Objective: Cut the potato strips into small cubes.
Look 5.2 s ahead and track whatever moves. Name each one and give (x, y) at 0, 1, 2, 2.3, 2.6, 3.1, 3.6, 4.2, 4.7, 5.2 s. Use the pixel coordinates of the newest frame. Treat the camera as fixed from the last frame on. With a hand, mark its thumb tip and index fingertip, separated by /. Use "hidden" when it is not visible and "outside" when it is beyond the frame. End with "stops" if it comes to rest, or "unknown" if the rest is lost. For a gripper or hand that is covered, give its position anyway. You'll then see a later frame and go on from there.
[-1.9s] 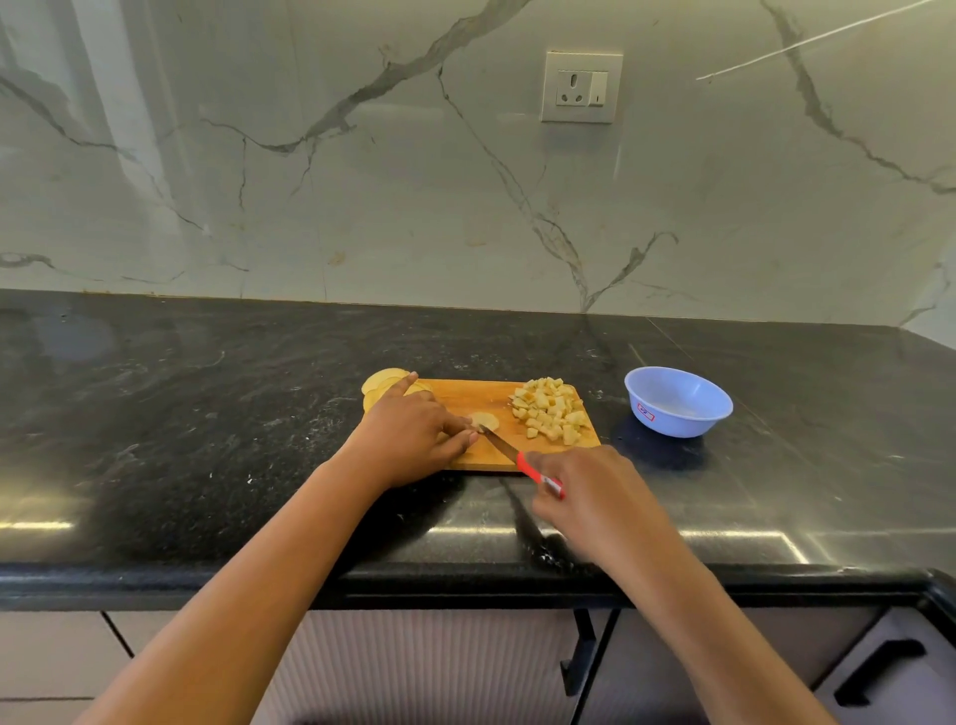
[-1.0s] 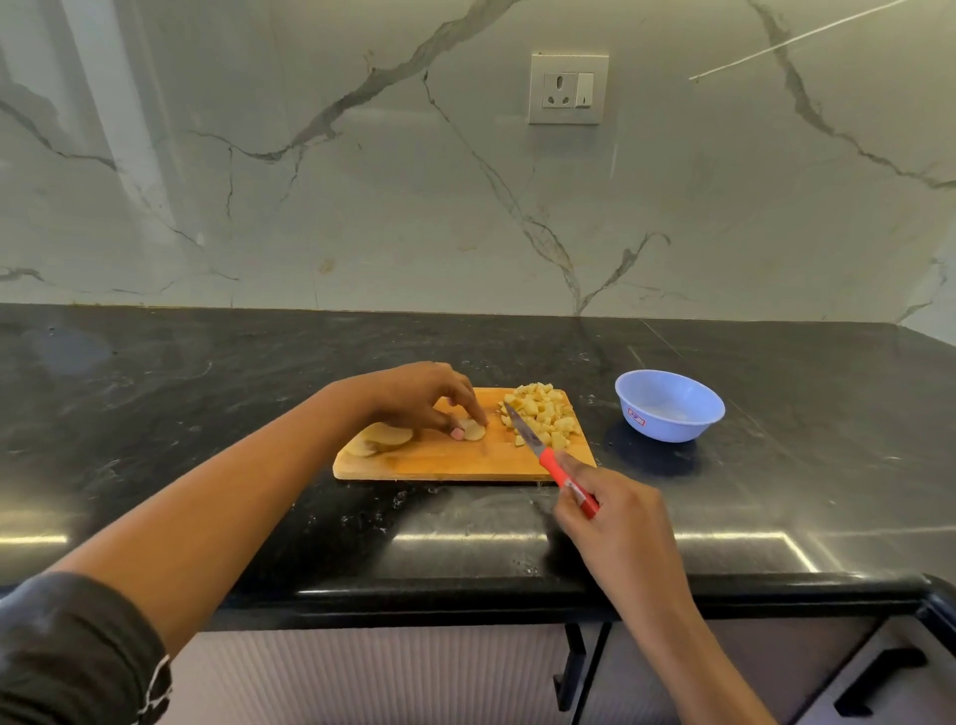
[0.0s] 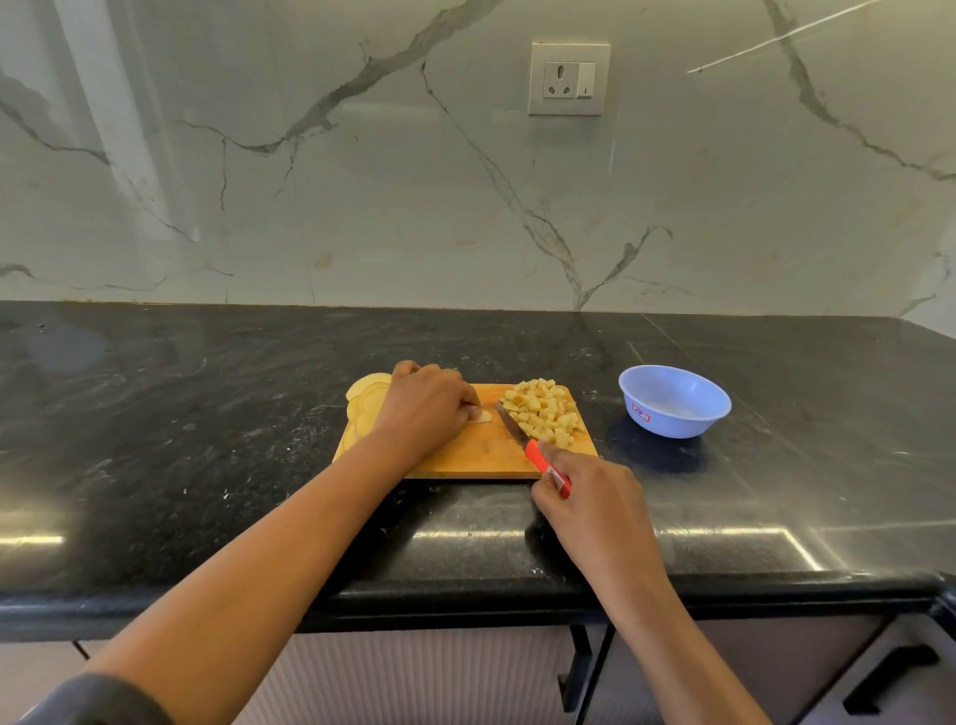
red-handled knife: (532, 447) (532, 450) (526, 447) (517, 446) (508, 441) (518, 423) (501, 440) (512, 437) (547, 418) (557, 413)
left hand: (478, 396)/(478, 396) (480, 407)/(475, 395) (481, 408)/(476, 400) (483, 405)/(478, 401) (483, 406)/(475, 403) (473, 409)/(469, 401) (472, 402)/(471, 396) (473, 404)/(459, 400) (490, 398)/(486, 395) (466, 401)/(468, 384)
right hand: (542, 456)/(538, 411) (541, 455)/(535, 411) (532, 456)/(527, 410) (522, 453)/(513, 407) (506, 448)/(500, 429) (520, 431)/(511, 385) (504, 441)/(490, 407) (525, 454)/(510, 401) (562, 433)/(551, 398) (572, 429)/(564, 394)

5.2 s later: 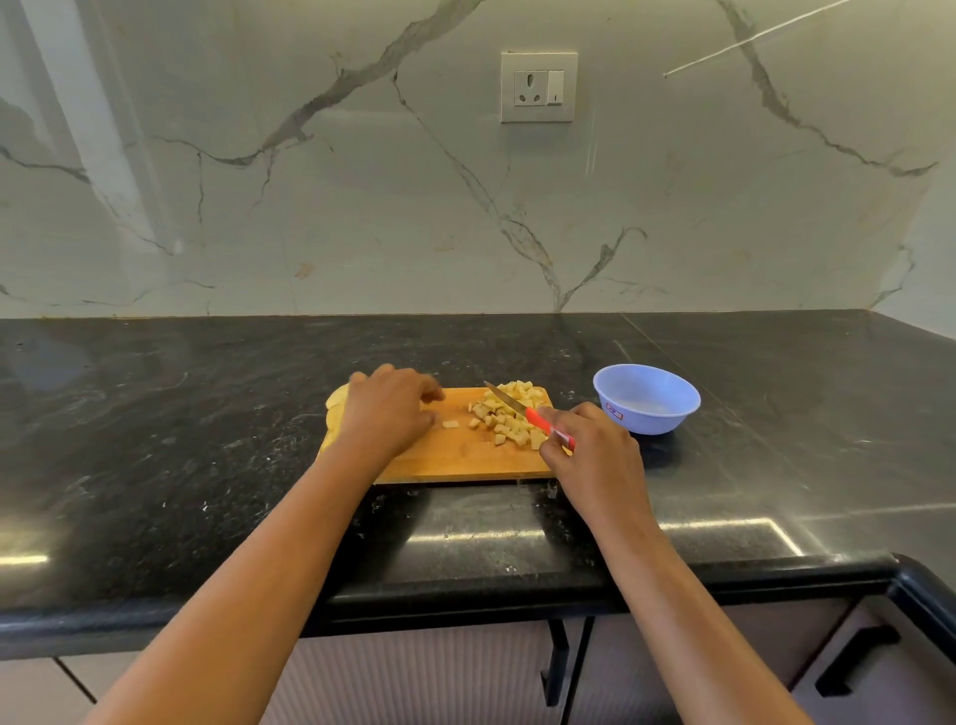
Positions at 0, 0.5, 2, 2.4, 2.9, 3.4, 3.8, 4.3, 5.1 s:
red-handled knife: (530, 414) (528, 415) (541, 405) (525, 406) (463, 409) (474, 403) (497, 397) (517, 390) (581, 384)
thick stack of round potato slices: (336, 425) (336, 425) (336, 425) (336, 425) (341, 445) (342, 422) (395, 415) (453, 429) (454, 430)
left hand: (443, 405)/(445, 389) (455, 415)/(451, 412) (489, 404)/(481, 396) (393, 367)/(397, 359) (377, 444)/(355, 402) (366, 429)/(347, 374) (413, 427)/(402, 380) (464, 430)/(436, 402) (498, 374)/(506, 360)
right hand: (545, 430)/(537, 396) (540, 433)/(536, 399) (556, 427)/(544, 390) (547, 430)/(533, 393) (487, 438)/(470, 404) (497, 429)/(482, 393) (520, 418)/(504, 384) (535, 409)/(531, 376) (605, 403)/(594, 377)

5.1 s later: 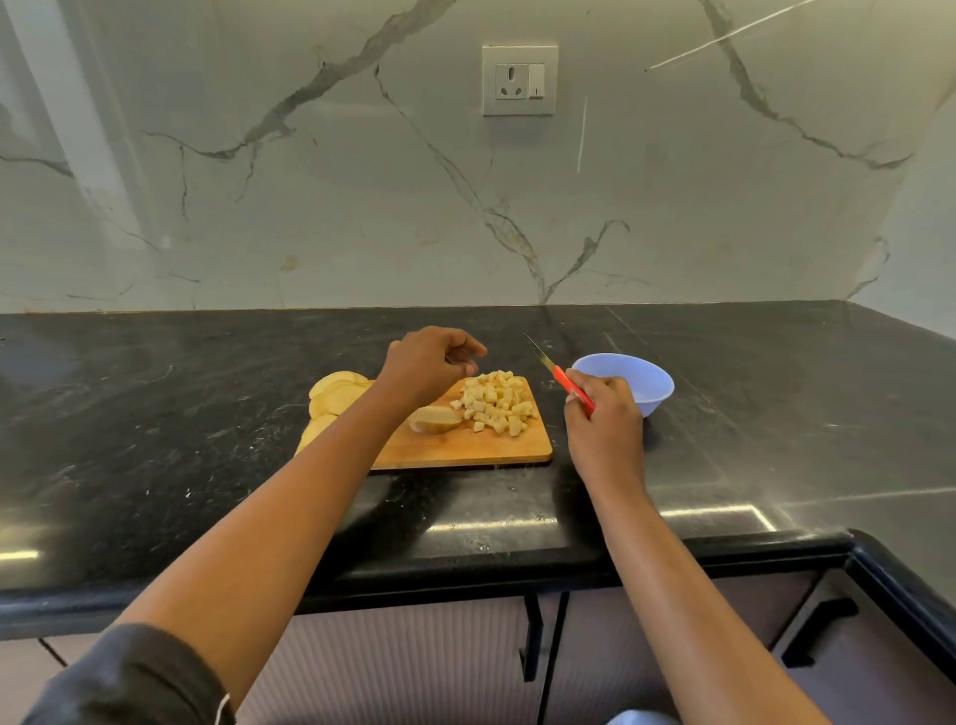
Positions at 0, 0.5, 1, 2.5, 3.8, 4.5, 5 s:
red-handled knife: (557, 372) (536, 376) (505, 375) (475, 403) (461, 438) (445, 401) (434, 409)
left hand: (477, 364)/(485, 349) (423, 431)/(450, 401) (428, 424)/(434, 404) (420, 413)/(420, 387) (420, 409)/(421, 393) stops
right hand: (580, 390)/(570, 366) (555, 392)/(546, 364) (527, 398)/(512, 364) (493, 417)/(483, 387) (475, 457)/(460, 440) (458, 412)/(447, 393) (445, 424)/(442, 424)

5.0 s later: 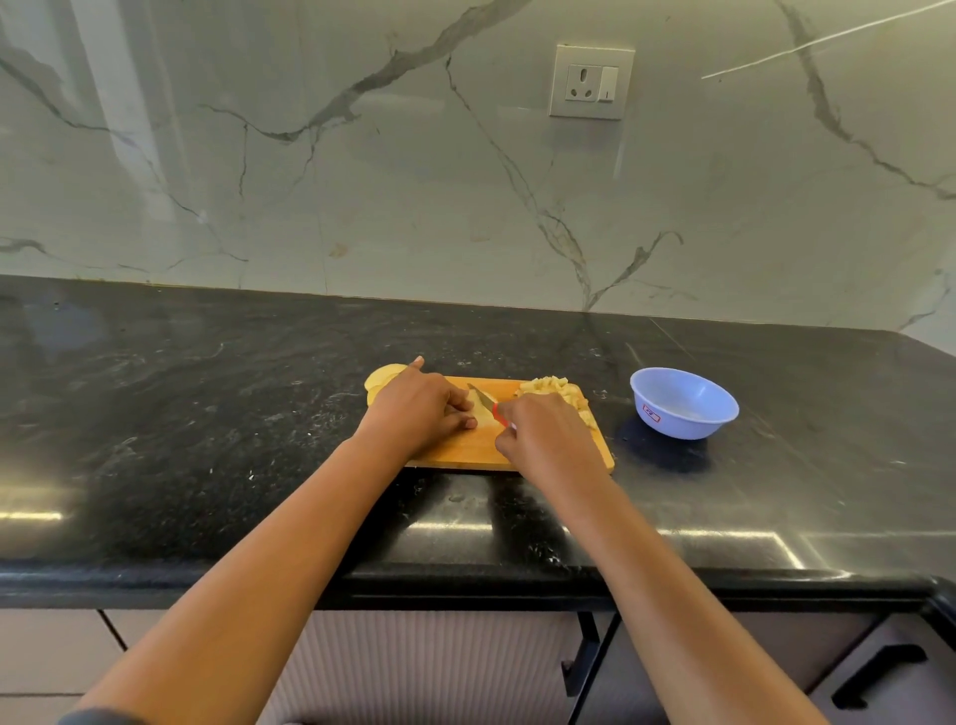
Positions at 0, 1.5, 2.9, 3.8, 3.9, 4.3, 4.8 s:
red-handled knife: (497, 411) (491, 420) (489, 416) (557, 434) (566, 434) (573, 430) (561, 437)
left hand: (479, 410)/(471, 396) (474, 402)/(469, 399) (471, 408)/(465, 396) (466, 407)/(470, 362) (460, 417)/(487, 363) (455, 414)/(501, 396) (479, 426)/(465, 399)
right hand: (510, 427)/(503, 427) (497, 432)/(493, 433) (494, 427)/(484, 389) (574, 463)/(557, 417) (581, 458)/(568, 420) (588, 455)/(580, 416) (574, 458)/(565, 419)

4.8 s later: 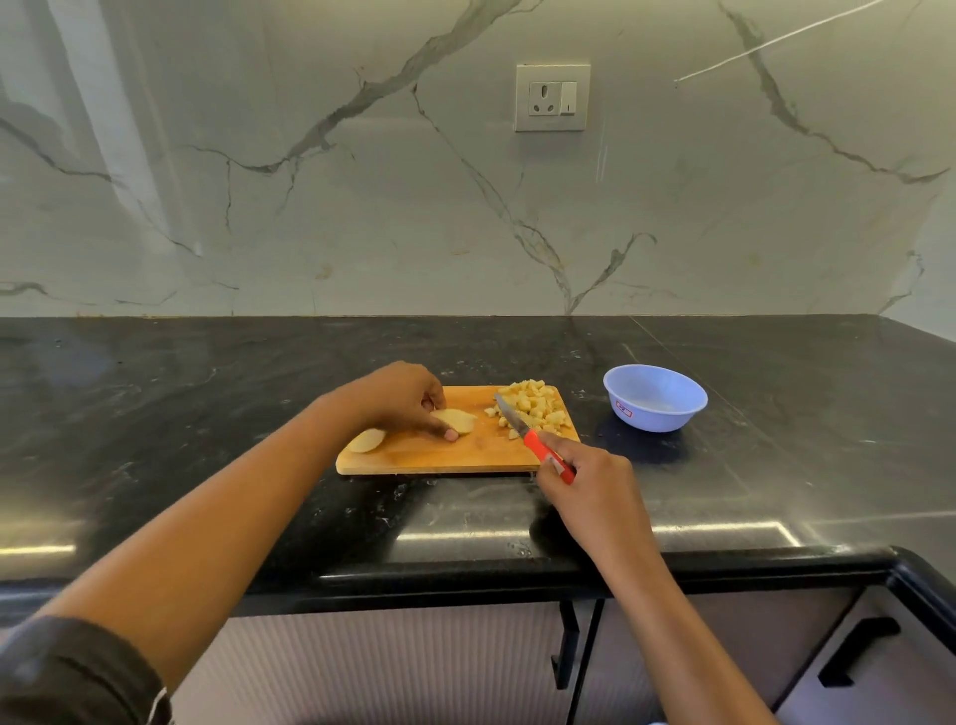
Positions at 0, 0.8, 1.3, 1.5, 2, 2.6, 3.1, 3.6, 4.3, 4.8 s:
red-handled knife: (530, 437) (508, 448) (502, 446) (501, 446) (517, 441) (517, 440) (517, 440) (514, 444) (514, 445) (530, 434)
left hand: (457, 431)/(444, 406) (434, 408)/(435, 406) (466, 420)/(450, 400) (461, 417)/(450, 396) (471, 426)/(468, 414) (463, 410)/(455, 398) (473, 417)/(459, 398) (464, 417)/(464, 398) (477, 422)/(465, 406) (481, 421)/(474, 416)
right hand: (543, 455)/(534, 419) (513, 457)/(504, 414) (505, 448)/(507, 409) (504, 450)/(506, 412) (522, 448)/(521, 420) (522, 449)/(522, 418) (521, 450)/(523, 419) (518, 453)/(516, 421) (517, 452)/(517, 421) (536, 445)/(537, 413)

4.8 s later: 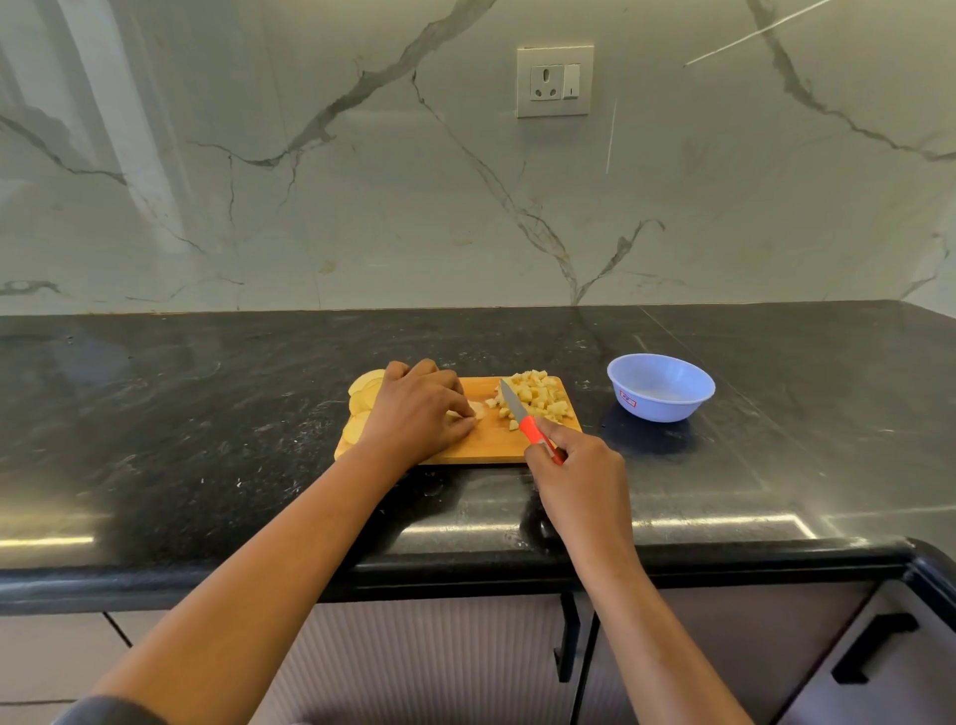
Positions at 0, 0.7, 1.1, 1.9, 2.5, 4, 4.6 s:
red-handled knife: (529, 425) (508, 427) (497, 416) (504, 424) (474, 417) (467, 418) (498, 440)
left hand: (480, 412)/(474, 407) (465, 410)/(455, 385) (470, 409)/(460, 392) (466, 408)/(453, 387) (458, 405)/(446, 394) stops
right hand: (535, 436)/(537, 404) (514, 434)/(507, 401) (501, 420)/(492, 395) (512, 434)/(497, 404) (476, 425)/(476, 425) (473, 429)/(478, 434) (507, 452)/(489, 424)

